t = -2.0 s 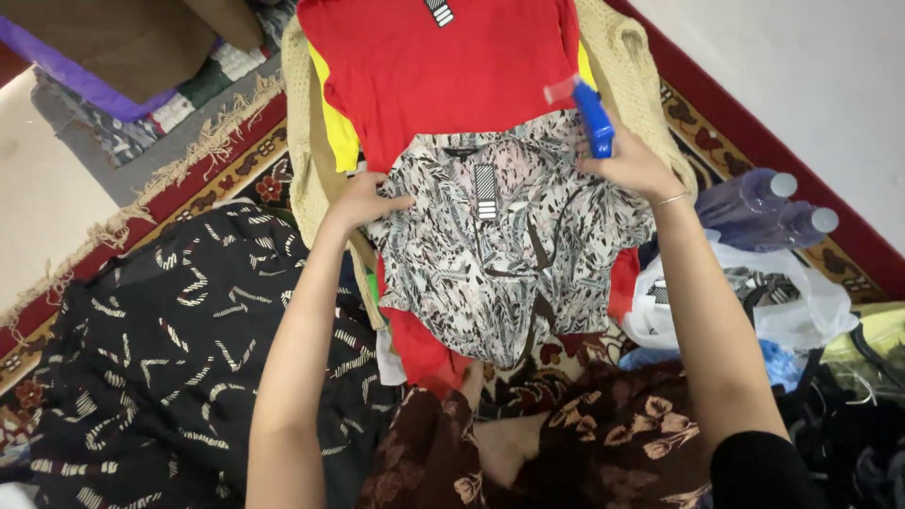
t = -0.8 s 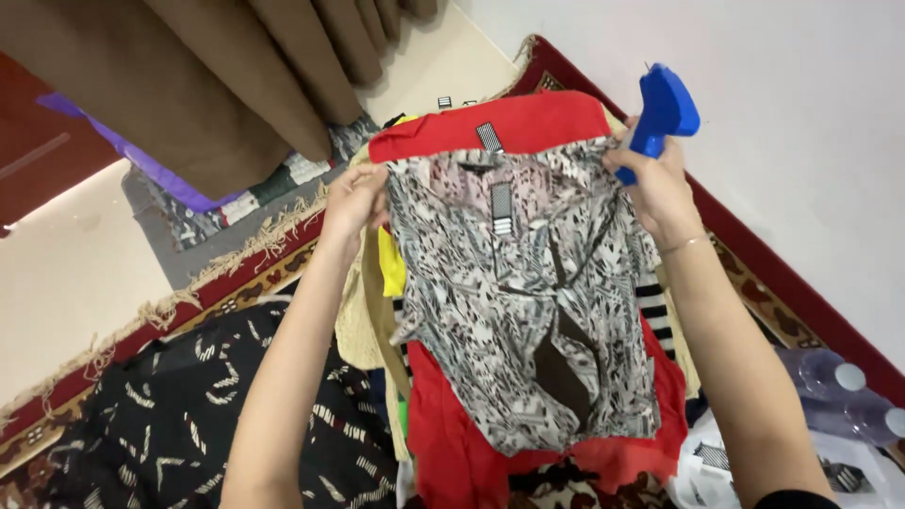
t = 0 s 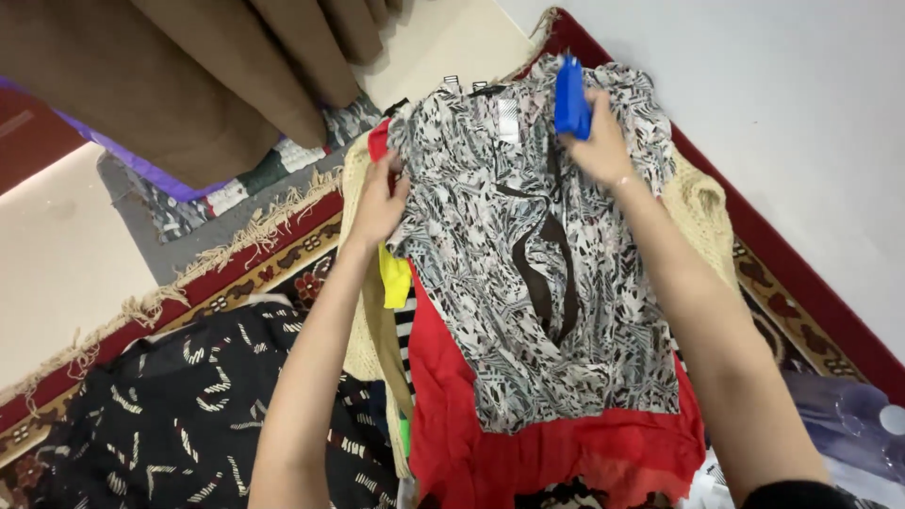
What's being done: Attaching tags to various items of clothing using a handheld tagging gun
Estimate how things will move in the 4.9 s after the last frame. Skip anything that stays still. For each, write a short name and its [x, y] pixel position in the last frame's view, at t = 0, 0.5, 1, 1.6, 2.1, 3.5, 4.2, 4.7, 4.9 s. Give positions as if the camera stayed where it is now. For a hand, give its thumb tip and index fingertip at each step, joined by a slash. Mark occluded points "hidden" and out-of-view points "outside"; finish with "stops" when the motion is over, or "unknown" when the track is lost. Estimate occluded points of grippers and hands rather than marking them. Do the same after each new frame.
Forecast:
blue tagging gun: [571, 102] [546, 241] [494, 377] [521, 414] [570, 434] [820, 456] [687, 411] [692, 407] [669, 405]
grey abstract-print blouse: [540, 254] [534, 233] [539, 248] [543, 270] [556, 292] [568, 363] [559, 339] [557, 327] [559, 339]
left hand: [410, 178]/[400, 147] [423, 204]/[406, 195] [452, 285]/[439, 287] [480, 285]/[473, 277] [481, 347]/[460, 328] [447, 420]/[443, 394] [504, 465]/[493, 449] [495, 437]/[492, 447] [465, 446]/[477, 435]
right hand: [562, 138]/[576, 99] [538, 268]/[553, 230] [508, 400]/[512, 370] [532, 443]/[540, 399] [539, 459]/[574, 420] [756, 441]/[792, 430] [660, 427]/[682, 410] [660, 416]/[683, 403] [640, 423]/[678, 405]

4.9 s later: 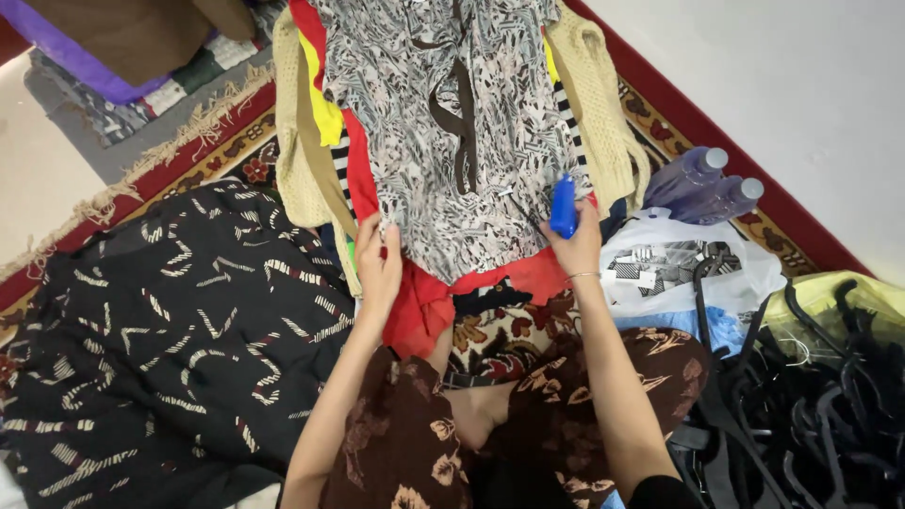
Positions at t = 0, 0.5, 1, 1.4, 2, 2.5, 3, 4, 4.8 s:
blue tagging gun: [564, 206] [627, 193] [558, 223] [508, 205] [487, 219] [490, 215] [361, 253] [307, 303] [293, 293]
grey abstract-print blouse: [452, 122] [458, 125] [462, 128] [463, 128] [464, 124] [474, 116] stops
black top with white dash pattern: [177, 332] [177, 332] [177, 332] [177, 332] [177, 332] [177, 332] [177, 332] [209, 347] [221, 315]
left hand: [389, 226]/[400, 223] [387, 211]/[400, 210] [443, 231]/[430, 195] [493, 253]/[493, 248] [474, 248]/[463, 208] [470, 243]/[463, 205] [256, 339]/[225, 326] [112, 422]/[104, 432] [199, 377]/[205, 384]
right hand: [544, 227]/[571, 205] [584, 205]/[604, 189] [528, 229]/[552, 217] [493, 235]/[508, 206] [485, 242]/[498, 212] [492, 236]/[501, 204] [333, 266]/[348, 242] [316, 306]/[304, 289] [279, 314]/[280, 303]

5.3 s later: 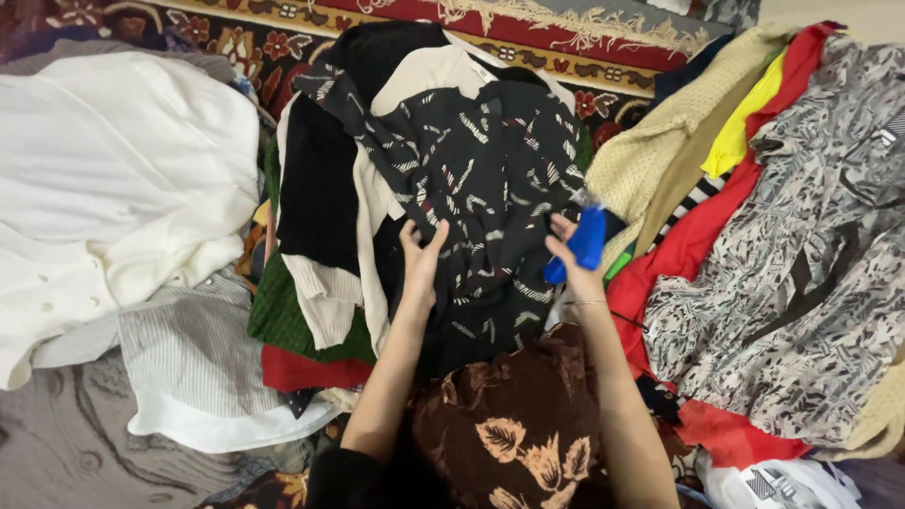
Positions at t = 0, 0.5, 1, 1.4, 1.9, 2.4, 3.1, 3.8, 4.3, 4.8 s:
blue tagging gun: [584, 240] [561, 254] [544, 260] [542, 274] [562, 271] [615, 297] [692, 348] [802, 416] outside [824, 470]
black top with white dash pattern: [481, 212] [487, 209] [491, 210] [500, 205] [497, 210] [532, 221] [590, 273] [703, 304] [901, 373] [777, 361]
left hand: [441, 221]/[409, 223] [501, 276]/[498, 267] [480, 284]/[464, 225] [491, 264]/[487, 254] [493, 312]/[508, 257] [525, 309]/[563, 257] [601, 368]/[634, 313] [692, 356]/[708, 355] outside [705, 414]/[726, 385]
right hand: [544, 240]/[556, 216] [521, 268]/[530, 230] [513, 281]/[521, 238] [512, 287]/[523, 250] [526, 267]/[539, 257] [576, 288]/[588, 265] [667, 334]/[659, 311] [796, 399]/[791, 364] [893, 474]/outside [795, 449]/[804, 424]

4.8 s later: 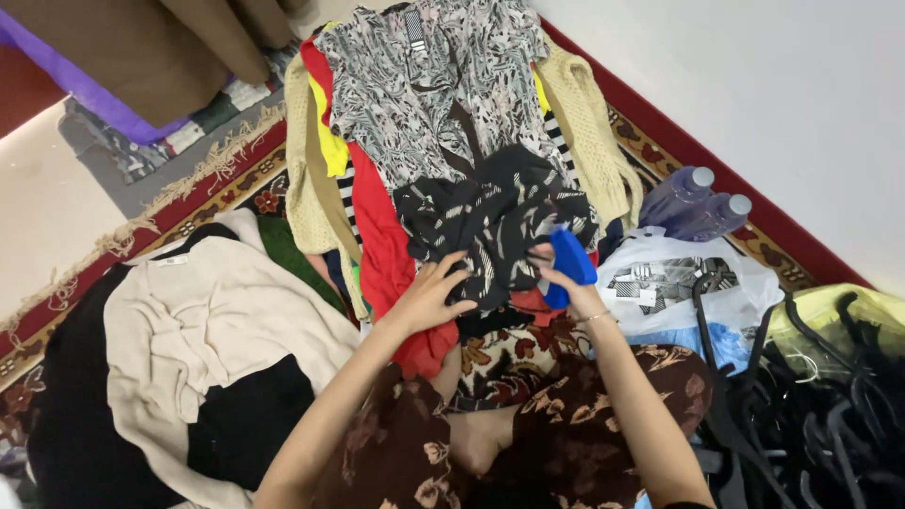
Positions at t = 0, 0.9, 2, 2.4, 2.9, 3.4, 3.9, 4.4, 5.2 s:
blue tagging gun: [570, 260] [563, 272] [528, 245] [535, 264] [546, 237] [535, 242] [555, 252] [557, 212] [507, 218]
black top with white dash pattern: [488, 226] [483, 255] [472, 257] [466, 259] [464, 258] [457, 258] [462, 255] [463, 261] [463, 273]
left hand: [474, 311]/[468, 279] [458, 235]/[438, 202] [466, 270]/[464, 222] [444, 268]/[422, 274] [409, 228]/[400, 205] [404, 228]/[396, 225] [399, 231]/[390, 209] [452, 232]/[452, 220] [461, 234]/[460, 226]
right hand: [537, 270]/[537, 245] [534, 276]/[553, 240] [507, 250]/[521, 226] [515, 271]/[530, 254] [521, 243]/[536, 220] [516, 257]/[528, 237] [531, 247]/[542, 223] [546, 207]/[532, 211] [502, 220]/[487, 221]

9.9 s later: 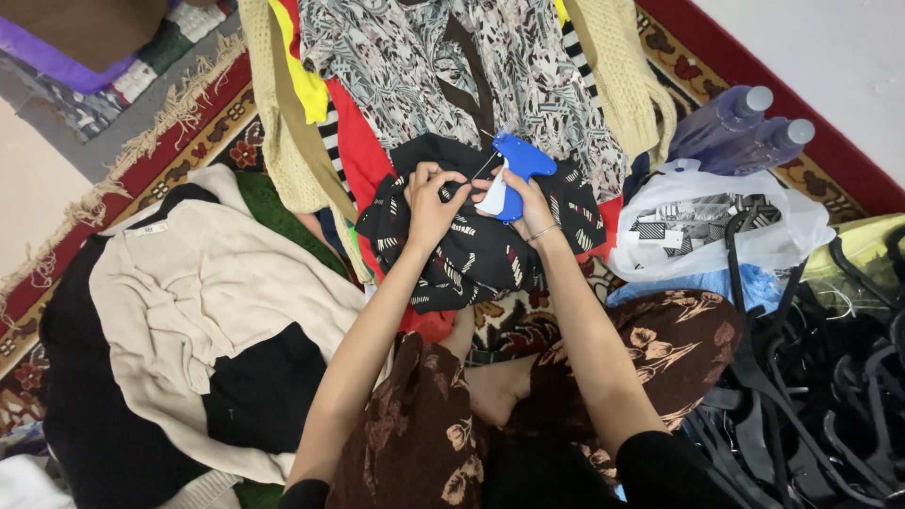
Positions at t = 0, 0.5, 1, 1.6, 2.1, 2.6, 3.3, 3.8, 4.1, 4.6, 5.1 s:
left hand: [468, 189]/[462, 182] [469, 189]/[463, 184] [469, 189]/[464, 184] [471, 191]/[466, 186] [470, 189]/[468, 178] [469, 188]/[467, 182] [464, 185]/[469, 179] [468, 183]/[466, 177] [467, 182]/[465, 177] [454, 173]/[454, 171] [460, 176]/[458, 173]

